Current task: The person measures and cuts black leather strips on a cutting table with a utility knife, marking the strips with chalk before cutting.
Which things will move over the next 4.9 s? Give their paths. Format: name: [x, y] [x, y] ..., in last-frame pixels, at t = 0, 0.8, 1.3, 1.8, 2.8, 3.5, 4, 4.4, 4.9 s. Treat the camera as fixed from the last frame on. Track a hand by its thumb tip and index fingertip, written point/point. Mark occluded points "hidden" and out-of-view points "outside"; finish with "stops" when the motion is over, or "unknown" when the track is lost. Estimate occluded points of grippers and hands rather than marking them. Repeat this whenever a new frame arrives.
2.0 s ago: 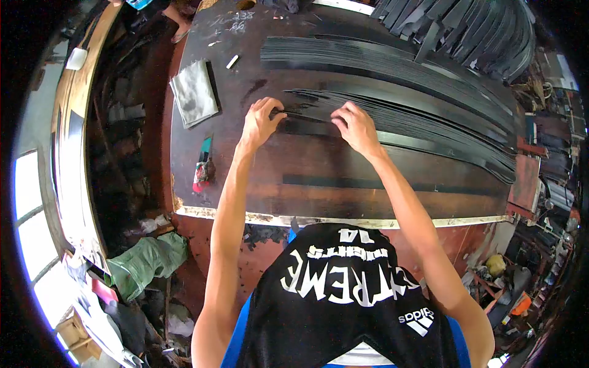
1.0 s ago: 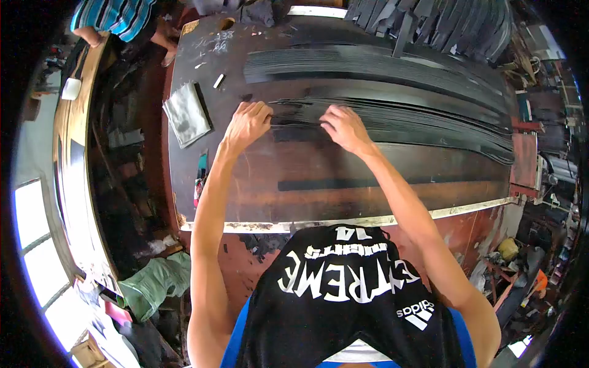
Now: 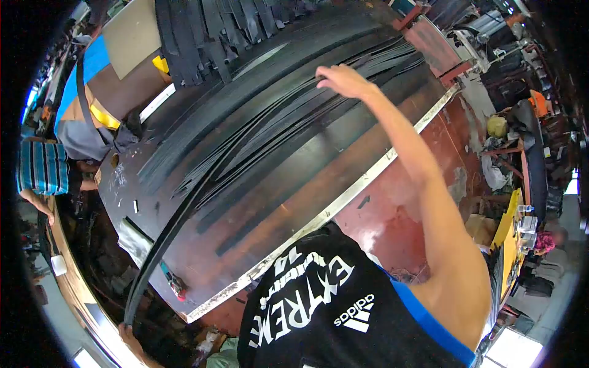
bunch of black leather strips: [230, 152] [349, 176] [334, 189] [298, 219] [298, 219] [298, 219] [339, 184] [337, 186] [333, 188]
long black leather strip: hidden hidden hidden [262, 152] [219, 166] [312, 211] [336, 188] [334, 189] [331, 190]
left hand: [127, 327]/[123, 324] [217, 289]/[214, 283] [216, 279]/[209, 272] [180, 224]/[175, 215] [137, 243]/[136, 236] [203, 292]/[203, 288] [201, 289]/[200, 287] [192, 292]/[193, 289] [195, 291]/[188, 285]
right hand: [318, 87]/[320, 78] [420, 122]/[418, 113] [408, 110]/[406, 103] [295, 126]/[295, 122] [289, 126]/[284, 115] [435, 94]/[427, 88] [420, 115]/[410, 107] [419, 117]/[413, 112] [418, 122]/[412, 115]

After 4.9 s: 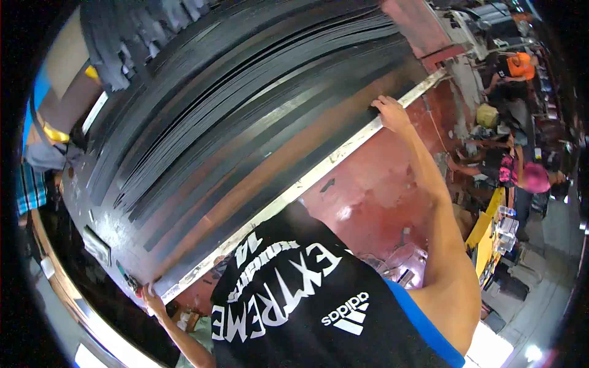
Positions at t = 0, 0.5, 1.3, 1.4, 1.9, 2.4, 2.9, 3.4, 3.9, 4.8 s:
bunch of black leather strips: [267, 191] [259, 205] [263, 200] [263, 200] [263, 200] [267, 199] [274, 190] [275, 189] [280, 187] [289, 181]
long black leather strip: [267, 192] [261, 205] [263, 200] [263, 200] [263, 200] hidden hidden hidden hidden hidden
black template strip marked XL: [244, 143] [244, 143] [248, 149] [248, 147] [236, 146] [266, 195] [265, 191] [266, 192] [269, 193] [275, 193]
left hand: [151, 288]/[144, 282] [182, 278]/[173, 267] [169, 230]/[162, 223] [167, 229]/[162, 223] [158, 220]/[156, 215] [160, 288]/[159, 287] [170, 283]/[168, 281] [175, 282]/[171, 279] [192, 273]/[182, 258] [189, 270]/[181, 259]
right hand: [382, 114]/[374, 104] [374, 120]/[365, 107] [313, 110]/[307, 101] [312, 112]/[307, 101] [305, 98]/[305, 92] [403, 95]/[392, 83] [383, 115]/[375, 103] [385, 112]/[378, 101] [395, 104]/[387, 95] [408, 94]/[402, 86]

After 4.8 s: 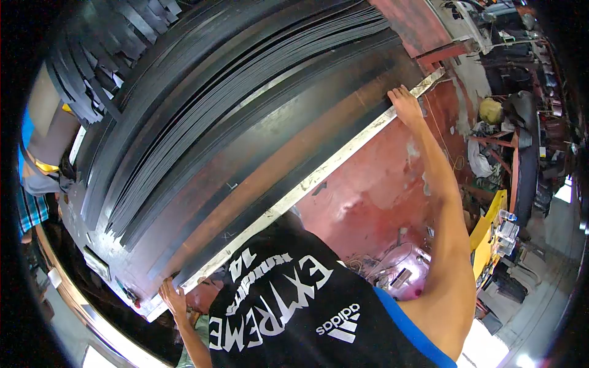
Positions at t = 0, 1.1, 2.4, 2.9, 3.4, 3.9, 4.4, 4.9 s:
bunch of black leather strips: [267, 201] [267, 203] [238, 218] [214, 232] [183, 273] [174, 269] [179, 280] [189, 276]
black template strip marked XL: [262, 202] [262, 203] [223, 236] [198, 258] [174, 309] [172, 301] [177, 308] [178, 310]
left hand: [177, 287]/[169, 278] [179, 286]/[172, 277] [182, 283]/[174, 273] [165, 293]/[159, 285] [166, 316]/[156, 316] [219, 319]/[218, 316] [179, 326]/[178, 323] [139, 318]/[134, 315]
right hand: [398, 102]/[391, 93] [398, 100]/[392, 94] [319, 172]/[303, 158] [282, 196]/[269, 185] [160, 301]/[155, 298] stops

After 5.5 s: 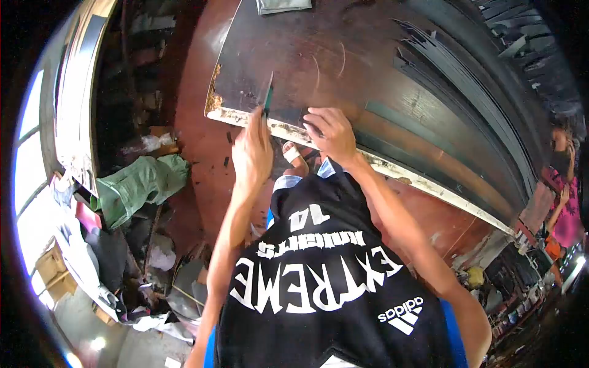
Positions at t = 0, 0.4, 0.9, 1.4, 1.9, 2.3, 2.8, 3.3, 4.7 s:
red and teal utility knife: [267, 103] [290, 137] [295, 123] [296, 121] [297, 120] [294, 124] [295, 123] [296, 121] [284, 141]
bunch of black leather strips: [405, 162] [397, 166] [395, 169] [394, 170] [397, 169] [398, 167] [402, 168] [403, 165] [403, 150]
black template strip marked XL: [407, 161] [399, 152] [395, 147] [393, 144] [393, 136] [394, 147] [402, 152] [401, 150] [394, 167]
left hand: [266, 125]/[262, 114] [288, 161]/[283, 134] [290, 154]/[291, 125] [291, 157]/[292, 124] [294, 159]/[291, 122] [290, 156]/[290, 122] [289, 157]/[290, 125] [291, 154]/[291, 122] [282, 161]/[284, 144]

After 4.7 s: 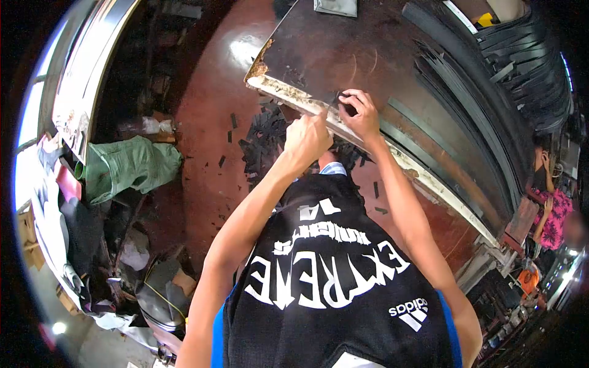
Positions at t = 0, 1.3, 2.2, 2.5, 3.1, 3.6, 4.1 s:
red and teal utility knife: [328, 109] [286, 108] [318, 57] [310, 55] stops
bunch of black leather strips: [410, 151] [407, 143] [421, 158] [421, 158] [424, 175] [427, 183] [470, 152]
black template strip marked XL: [411, 150] [412, 149] [436, 168] [452, 164] [458, 173] stops
left hand: [321, 127]/[324, 114] [276, 122]/[287, 109] [306, 74]/[303, 71] [302, 67]/[292, 69] [418, 155]/[423, 146] [397, 149]/[402, 140] [439, 86]/[436, 78]
right hand: [342, 107]/[343, 100] [342, 109]/[345, 96] [418, 153]/[421, 140] [474, 191]/[478, 182] [468, 206]/[472, 198] [477, 219]/[481, 214] [522, 205]/[524, 203]

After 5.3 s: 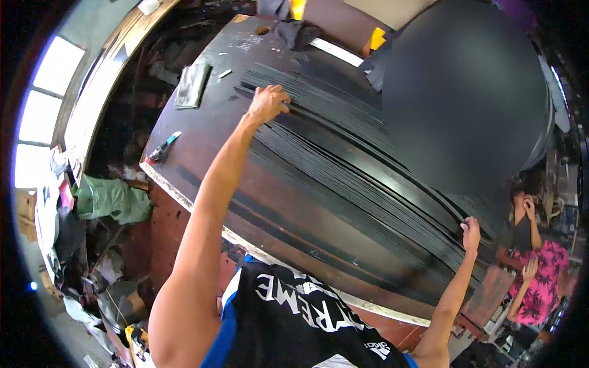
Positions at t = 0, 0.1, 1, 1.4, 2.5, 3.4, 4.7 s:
bunch of black leather strips: [377, 154] [382, 160] [376, 162] [367, 147] [321, 129] [317, 130] [316, 127]
left hand: [285, 110]/[285, 103] [283, 108]/[283, 101] [289, 112]/[289, 101] [292, 110]/[294, 99] [242, 93]/[241, 84] [243, 94]/[242, 86] [246, 86]/[247, 73]
right hand: [463, 224]/[467, 220] [464, 220]/[469, 214] [458, 210]/[470, 202] [337, 129]/[347, 107] [307, 119]/[308, 86] [306, 118]/[309, 87] unknown

